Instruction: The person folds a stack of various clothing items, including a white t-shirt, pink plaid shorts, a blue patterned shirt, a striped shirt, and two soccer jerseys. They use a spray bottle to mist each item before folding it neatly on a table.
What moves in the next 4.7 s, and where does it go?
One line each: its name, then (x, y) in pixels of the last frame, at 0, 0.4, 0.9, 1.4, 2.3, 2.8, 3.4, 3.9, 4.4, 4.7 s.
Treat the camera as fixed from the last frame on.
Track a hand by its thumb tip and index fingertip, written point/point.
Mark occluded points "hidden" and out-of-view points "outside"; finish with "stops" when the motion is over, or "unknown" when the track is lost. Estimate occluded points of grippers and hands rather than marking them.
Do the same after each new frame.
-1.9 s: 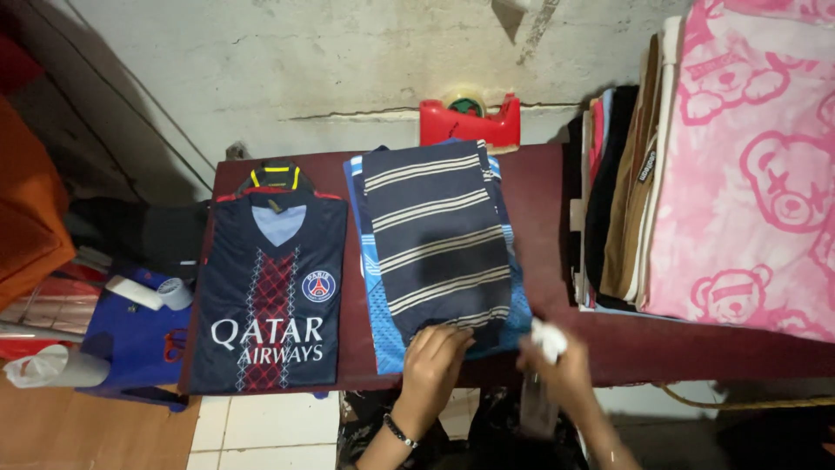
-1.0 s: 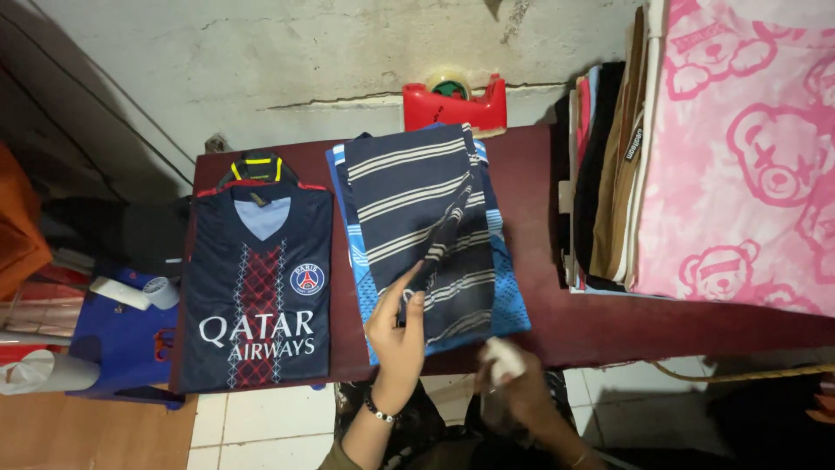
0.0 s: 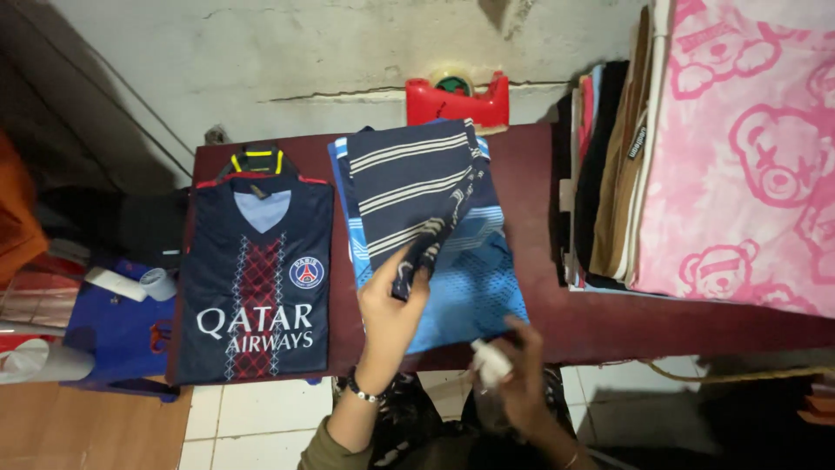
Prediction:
clear spray bottle with white trigger: (491, 389) (540, 357) (540, 411) (537, 393) (530, 366) (548, 376) (507, 349) (548, 253) (514, 224) (514, 224)
light blue patterned shirt: (444, 268) (444, 268) (444, 268) (444, 268) (432, 240) (428, 245) (429, 244) (423, 239) stops
left hand: (423, 271)/(415, 243) (460, 298)/(458, 267) (491, 334)/(486, 289) (490, 330)/(493, 290) (467, 303)/(462, 271) (475, 322)/(485, 292) (453, 281)/(445, 247) (490, 340)/(501, 298) (435, 342)/(439, 293) (430, 326)/(441, 295)
right hand: (520, 364)/(523, 312) (563, 327)/(599, 294) (543, 389)/(550, 342) (548, 369)/(547, 335) (527, 337)/(527, 322) (553, 366)/(562, 325) (487, 348)/(495, 314) (529, 220)/(530, 201) (464, 236)/(478, 187) (408, 202)/(419, 146)

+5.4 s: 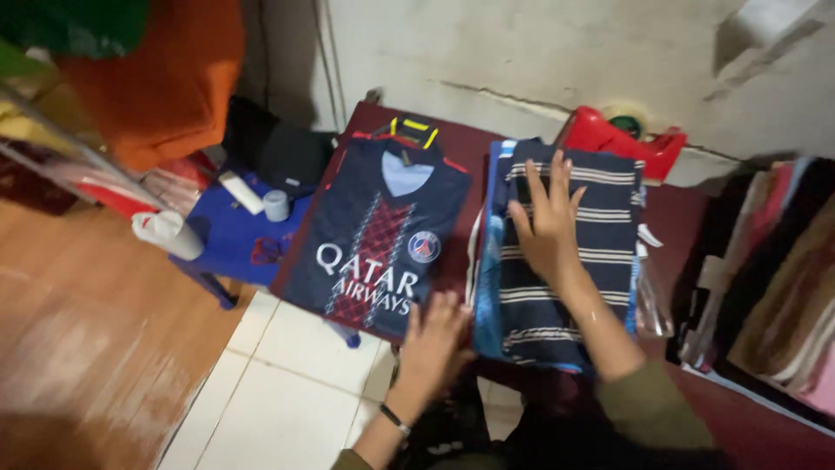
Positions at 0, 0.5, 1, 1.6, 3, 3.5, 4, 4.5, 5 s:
navy Qatar Airways soccer jersey: (382, 238) (382, 238) (382, 238) (382, 238) (399, 243) (428, 304) (575, 225) (586, 257) (573, 262)
left hand: (473, 364)/(471, 312) (388, 336)/(396, 304) (381, 327)/(397, 301) (385, 330)/(402, 301) (395, 286)/(399, 261) (435, 384)/(356, 332) (509, 299)/(506, 280) (517, 299)/(520, 291) (506, 312)/(507, 304)
right hand: (505, 211)/(525, 165) (452, 371)/(444, 364) (445, 356)/(439, 340) (443, 350)/(434, 333) (437, 291)/(408, 280) unknown

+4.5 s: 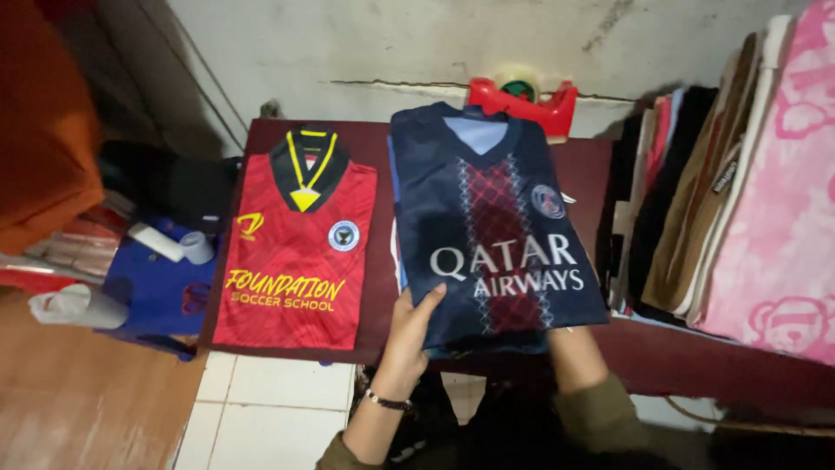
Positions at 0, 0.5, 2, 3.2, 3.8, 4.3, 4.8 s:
navy Qatar Airways soccer jersey: (493, 232) (484, 240) (486, 254) (486, 254) (486, 254) (481, 256) (479, 246)
left hand: (442, 288)/(445, 279) (437, 302)/(439, 293) (421, 375)/(402, 359) (438, 366)/(465, 339) (454, 272)/(423, 227) (410, 140)/(391, 134) (449, 141)/(444, 118)
right hand: (559, 279)/(543, 263) (548, 303)/(556, 265) (583, 364)/(581, 358) (534, 365)/(522, 333) (508, 224)/(504, 190) (543, 130)/(546, 130) (459, 154)/(468, 114)

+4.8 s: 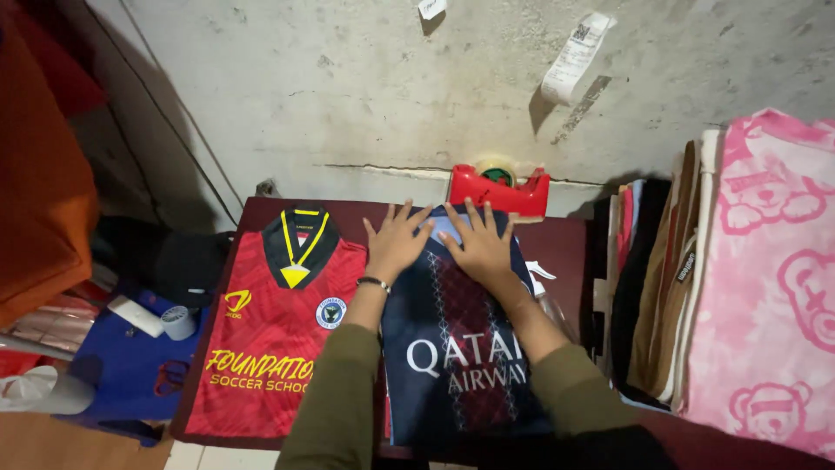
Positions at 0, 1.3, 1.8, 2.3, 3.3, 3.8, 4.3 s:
left hand: (434, 224)/(430, 203) (426, 463)/(430, 421) (413, 459)/(434, 429) (410, 450)/(432, 421) (424, 338)/(419, 296) (456, 229)/(449, 199) (336, 236)/(347, 213)
right hand: (443, 235)/(452, 200) (558, 442)/(555, 404) (553, 438)/(537, 408) (555, 433)/(538, 410) outside/(471, 424) (472, 249)/(472, 218) (560, 254)/(542, 231)

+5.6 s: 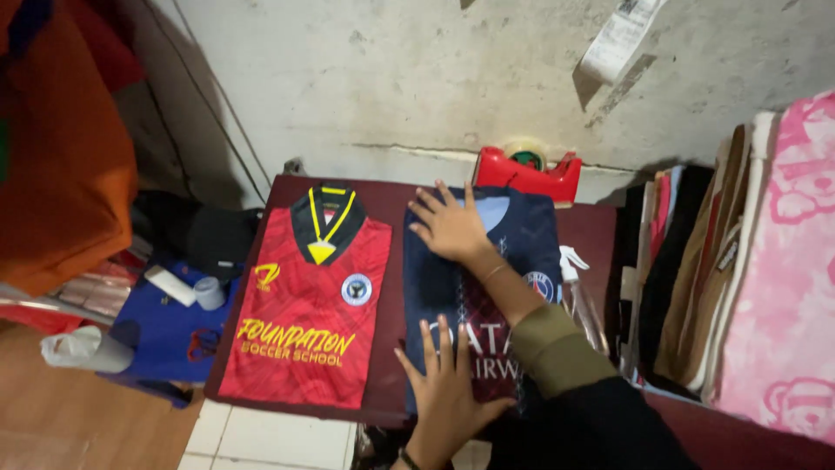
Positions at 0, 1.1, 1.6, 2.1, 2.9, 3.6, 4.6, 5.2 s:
clear spray bottle with white trigger: (581, 307) (603, 399) outside (566, 317) outside outside outside (591, 447)
navy garment with white stripes: hidden hidden hidden hidden hidden hidden (559, 392) (541, 376)
left hand: (513, 407)/(454, 331) (413, 394)/(410, 400) (380, 406)/(385, 394) (417, 419)/(417, 404) (580, 447)/(581, 416) (499, 357)/(501, 336) (532, 398)/(557, 369) (509, 355)/(503, 343)
right hand: (414, 232)/(412, 207) (596, 361)/(612, 334) outside/(559, 441) (577, 265)/(543, 268) outside outside/(507, 442) (626, 462)/(653, 425) (615, 444)/(636, 390)

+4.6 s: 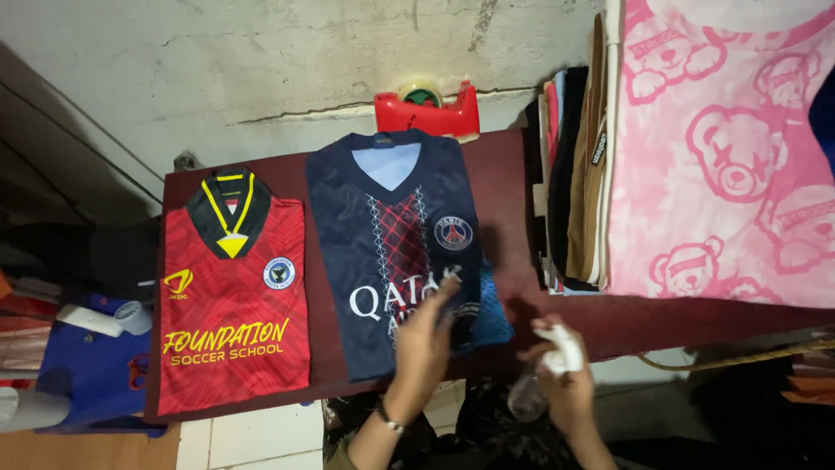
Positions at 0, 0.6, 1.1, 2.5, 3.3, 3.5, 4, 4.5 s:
clear spray bottle with white trigger: (539, 376) (517, 352) (530, 389) (547, 371) (493, 216) stops
navy garment with white stripes: (466, 313) (447, 303) hidden hidden hidden hidden hidden hidden
left hand: (447, 326)/(462, 293) (412, 293)/(408, 283) (464, 340)/(479, 301) (481, 376)/(475, 315) (376, 376)/(367, 338) (376, 378)/(384, 340) (386, 378)/(396, 333) (423, 354)/(369, 289)
right hand: (544, 357)/(565, 317) (526, 345)/(545, 291) (544, 363)/(554, 313) (558, 341)/(594, 302) (476, 309)/(476, 253) (488, 350)/(471, 305) (501, 307)/(472, 287) (338, 189)/(333, 152)

